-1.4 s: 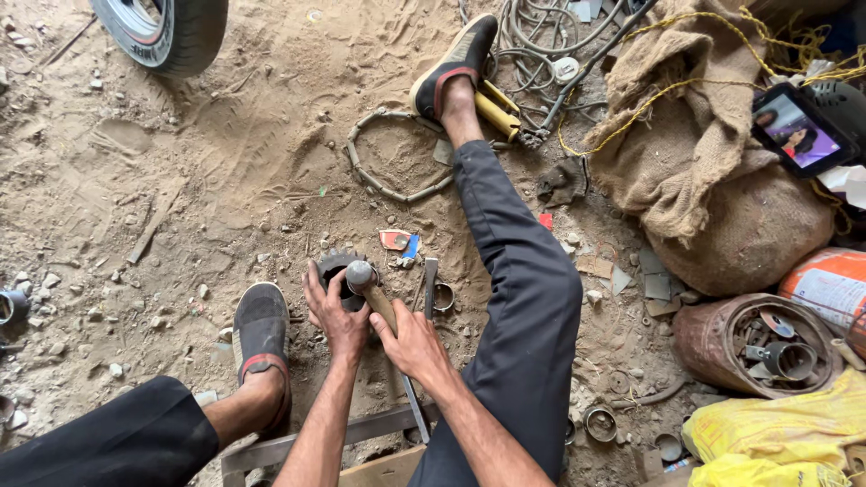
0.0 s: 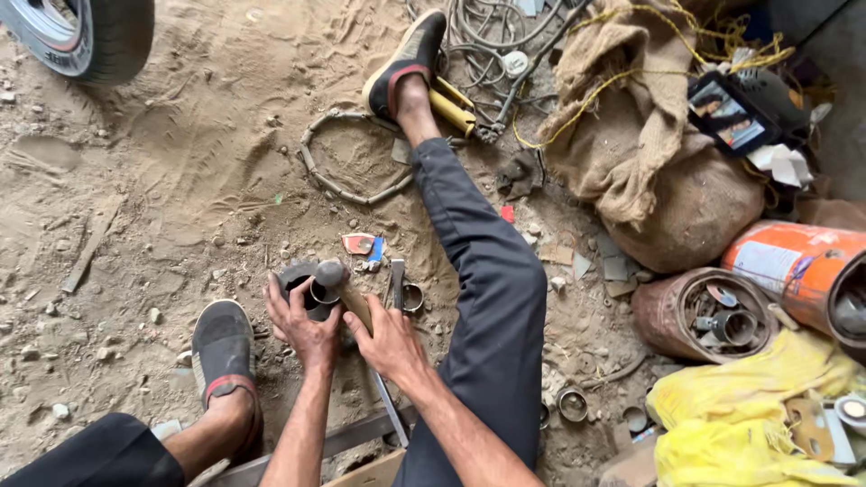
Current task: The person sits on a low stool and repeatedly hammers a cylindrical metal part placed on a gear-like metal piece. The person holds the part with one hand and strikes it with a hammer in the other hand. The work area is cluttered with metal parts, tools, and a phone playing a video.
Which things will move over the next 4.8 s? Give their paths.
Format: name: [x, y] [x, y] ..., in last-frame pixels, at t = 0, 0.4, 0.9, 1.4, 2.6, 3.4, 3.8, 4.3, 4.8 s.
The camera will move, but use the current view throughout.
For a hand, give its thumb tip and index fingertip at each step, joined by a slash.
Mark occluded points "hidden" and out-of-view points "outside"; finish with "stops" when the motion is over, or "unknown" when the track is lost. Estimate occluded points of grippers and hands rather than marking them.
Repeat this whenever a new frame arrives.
wooden-handled hammer: [348, 292] [341, 296] [337, 306] stops
right hand: [348, 316]/[364, 305] [344, 318]/[362, 318] [341, 328]/[361, 326] stops

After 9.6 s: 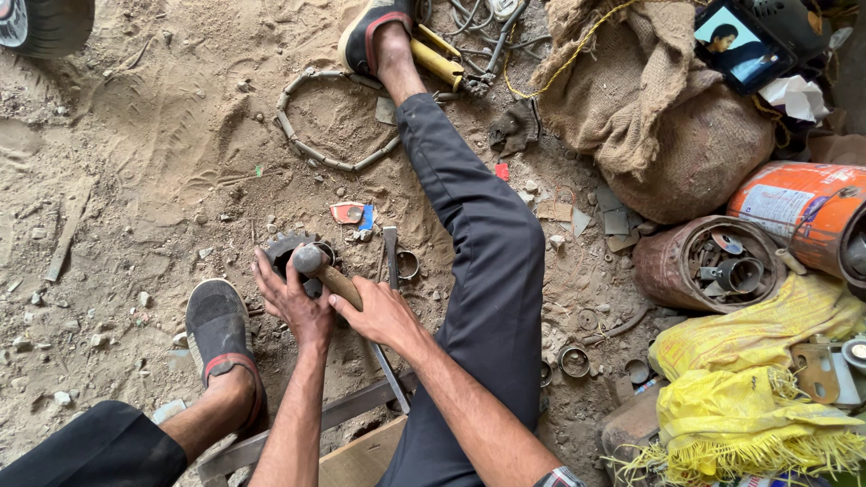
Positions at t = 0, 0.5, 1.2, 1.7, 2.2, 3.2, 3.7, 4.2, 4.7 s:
wooden-handled hammer: [329, 277] [327, 276] [327, 276] [327, 276] [326, 276] [326, 275] [324, 276] [327, 275] [347, 266]

